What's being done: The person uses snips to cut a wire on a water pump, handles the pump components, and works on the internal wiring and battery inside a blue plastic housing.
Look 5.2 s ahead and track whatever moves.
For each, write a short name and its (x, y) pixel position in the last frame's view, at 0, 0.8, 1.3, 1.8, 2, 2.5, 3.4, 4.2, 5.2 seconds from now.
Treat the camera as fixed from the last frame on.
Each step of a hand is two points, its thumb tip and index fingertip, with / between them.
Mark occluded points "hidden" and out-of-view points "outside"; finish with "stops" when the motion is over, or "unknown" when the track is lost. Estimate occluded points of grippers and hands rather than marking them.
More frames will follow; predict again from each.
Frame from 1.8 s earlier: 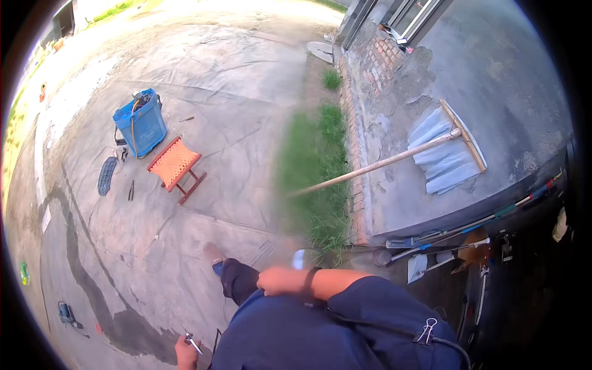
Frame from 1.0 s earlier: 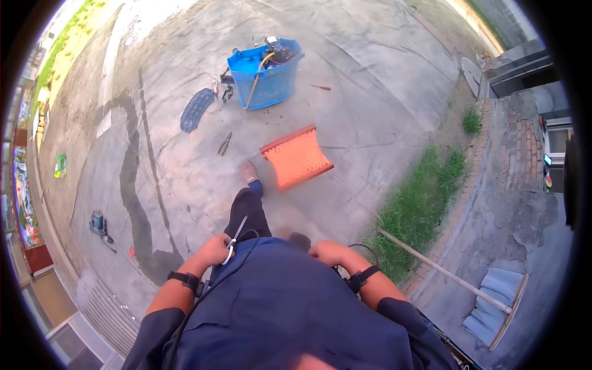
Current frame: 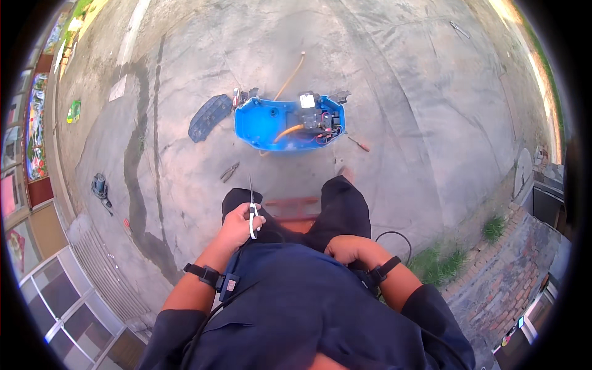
white-handled scissors: (253, 211) (304, 180) (293, 180) (298, 166) (300, 162) (306, 160) (310, 155) (310, 153) (310, 162)
black water pump: (309, 109) (308, 111) (315, 108) (310, 114) (307, 116) (309, 116) (309, 123) (307, 129) (315, 123)
left hand: (263, 220)/(261, 209) (307, 189)/(310, 175) (298, 193)/(300, 178) (305, 177)/(303, 166) (306, 173)/(304, 160) (312, 172)/(312, 162) (318, 163)/(316, 154) (317, 162)/(317, 154) (316, 174)/(313, 159)
right hand: (329, 269)/(328, 265) (314, 123)/(328, 99) (311, 104)/(330, 84) (306, 115)/(324, 86) (305, 120)/(320, 84) (312, 114)/(330, 82) (314, 119)/(332, 88) (312, 125)/(331, 93) (317, 116)/(333, 92)

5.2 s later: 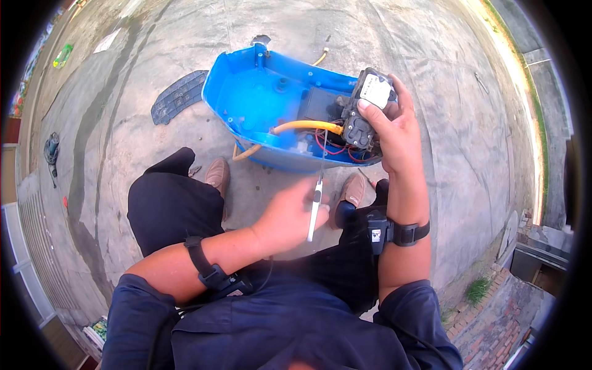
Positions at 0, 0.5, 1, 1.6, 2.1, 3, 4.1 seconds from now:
white-handled scissors: (318, 188) (321, 175) (319, 169) (315, 172) (314, 171) (269, 126) hidden
black water pump: (367, 109) (364, 113) (365, 114) (363, 115) (363, 114) (378, 110) (383, 107)
left hand: (326, 211)/(324, 184) (330, 195)/(328, 177) (328, 189)/(327, 176) (322, 190)/(323, 179) (319, 190)/(321, 181) (297, 150)/(288, 133) (161, 140)/(160, 136)
right hand: (362, 105)/(386, 81) (358, 109)/(381, 79) (357, 113)/(381, 76) (354, 114)/(378, 77) (355, 112)/(378, 76) (375, 104)/(391, 73) (396, 98)/(388, 76)

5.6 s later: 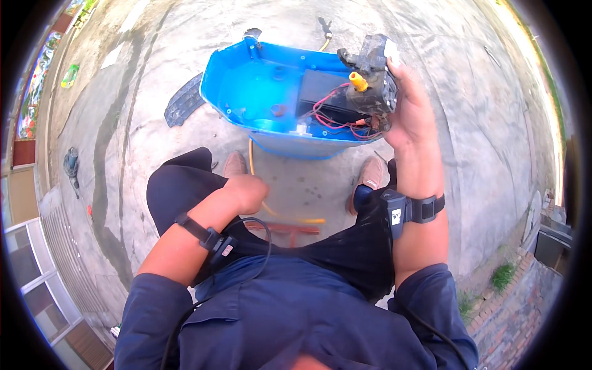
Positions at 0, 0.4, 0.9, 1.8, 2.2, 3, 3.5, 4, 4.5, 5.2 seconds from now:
black water pump: (375, 79) (337, 53) (301, 46) (273, 44) (275, 47) (280, 50) stops
yellow hose: (268, 209) (273, 194) stops
left hand: (255, 203)/(259, 199) (242, 63)/(245, 47) (284, 55)/(286, 48) (253, 43)/(280, 44) (249, 43)/(280, 44) (250, 45)/(286, 50) stops
right hand: (394, 62)/(371, 50) (348, 39)/(349, 21) (318, 30)/(328, 18) (351, 31)/(339, 20) (311, 65)/(312, 50) (319, 61)/(315, 56) (320, 62)/(315, 57) (321, 63)/(316, 57) (323, 65)/(318, 59) (328, 62)/(317, 59)

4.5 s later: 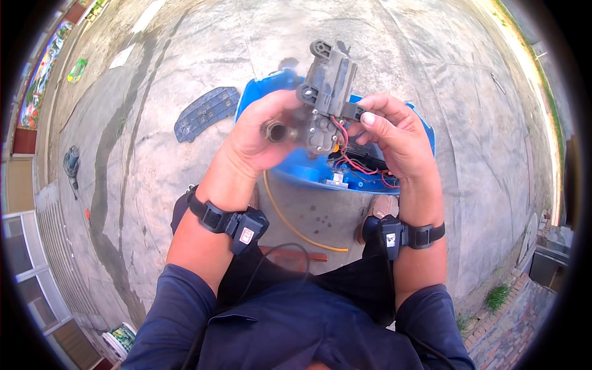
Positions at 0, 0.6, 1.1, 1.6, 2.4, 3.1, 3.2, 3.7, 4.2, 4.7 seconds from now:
left hand: (296, 89)/(332, 98) (297, 89)/(331, 98) (300, 88)/(333, 99) (301, 89)/(333, 98) (307, 85)/(332, 98) (304, 84)/(328, 94) (304, 86)/(327, 96) (312, 93)/(332, 102) (326, 101)/(339, 101) (338, 108)/(340, 93)
right hand: (365, 116)/(358, 106) (369, 113)/(356, 105) (369, 113)/(355, 104) (369, 112)/(357, 104) (351, 119)/(353, 98) (350, 116)/(352, 111) (352, 120)/(352, 114) (352, 124)/(350, 113) (350, 128)/(351, 118) (351, 130)/(353, 121)

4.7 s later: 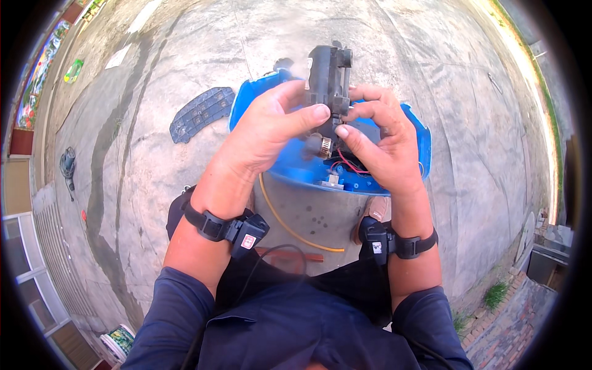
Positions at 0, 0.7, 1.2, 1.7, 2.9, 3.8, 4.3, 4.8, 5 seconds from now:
left hand: (332, 109)/(335, 93) (327, 101)/(334, 91) (332, 109)/(330, 86) (334, 111)/(328, 86) (318, 106)/(327, 90) (289, 93)/(325, 97) (293, 102)/(322, 96) (302, 109)/(330, 99) (304, 112)/(334, 101)
right hand: (345, 131)/(347, 122) (355, 124)/(355, 114) (358, 119)/(358, 114) (360, 118)/(357, 114) (364, 115)/(361, 111) (351, 186)/(342, 174) (347, 138)/(350, 122) (343, 138)/(345, 125) (344, 140)/(346, 131)

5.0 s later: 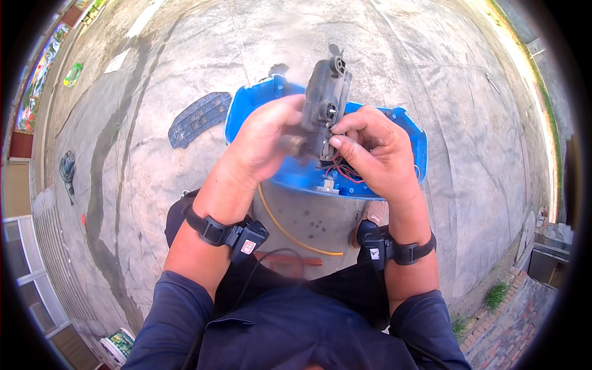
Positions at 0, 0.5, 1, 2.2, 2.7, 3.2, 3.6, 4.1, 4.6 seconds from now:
black water pump: (326, 107) (327, 109) (323, 106) (311, 93) (314, 95) (315, 98) (318, 100) stops
left hand: (297, 117)/(327, 105) (301, 121)/(330, 107) (299, 115)/(323, 99) (287, 100)/(314, 93) (283, 100)/(321, 103) (286, 103)/(315, 98) (289, 107)/(314, 93) (286, 106)/(314, 95) (292, 107)/(323, 97)
right hand: (336, 144)/(338, 135) (337, 148)/(340, 143) (336, 143)/(337, 133) (337, 209)/(336, 200) (360, 145)/(360, 141) (340, 137)/(340, 141) (343, 139)/(338, 147) (343, 139)/(338, 147) (350, 139)/(345, 147)

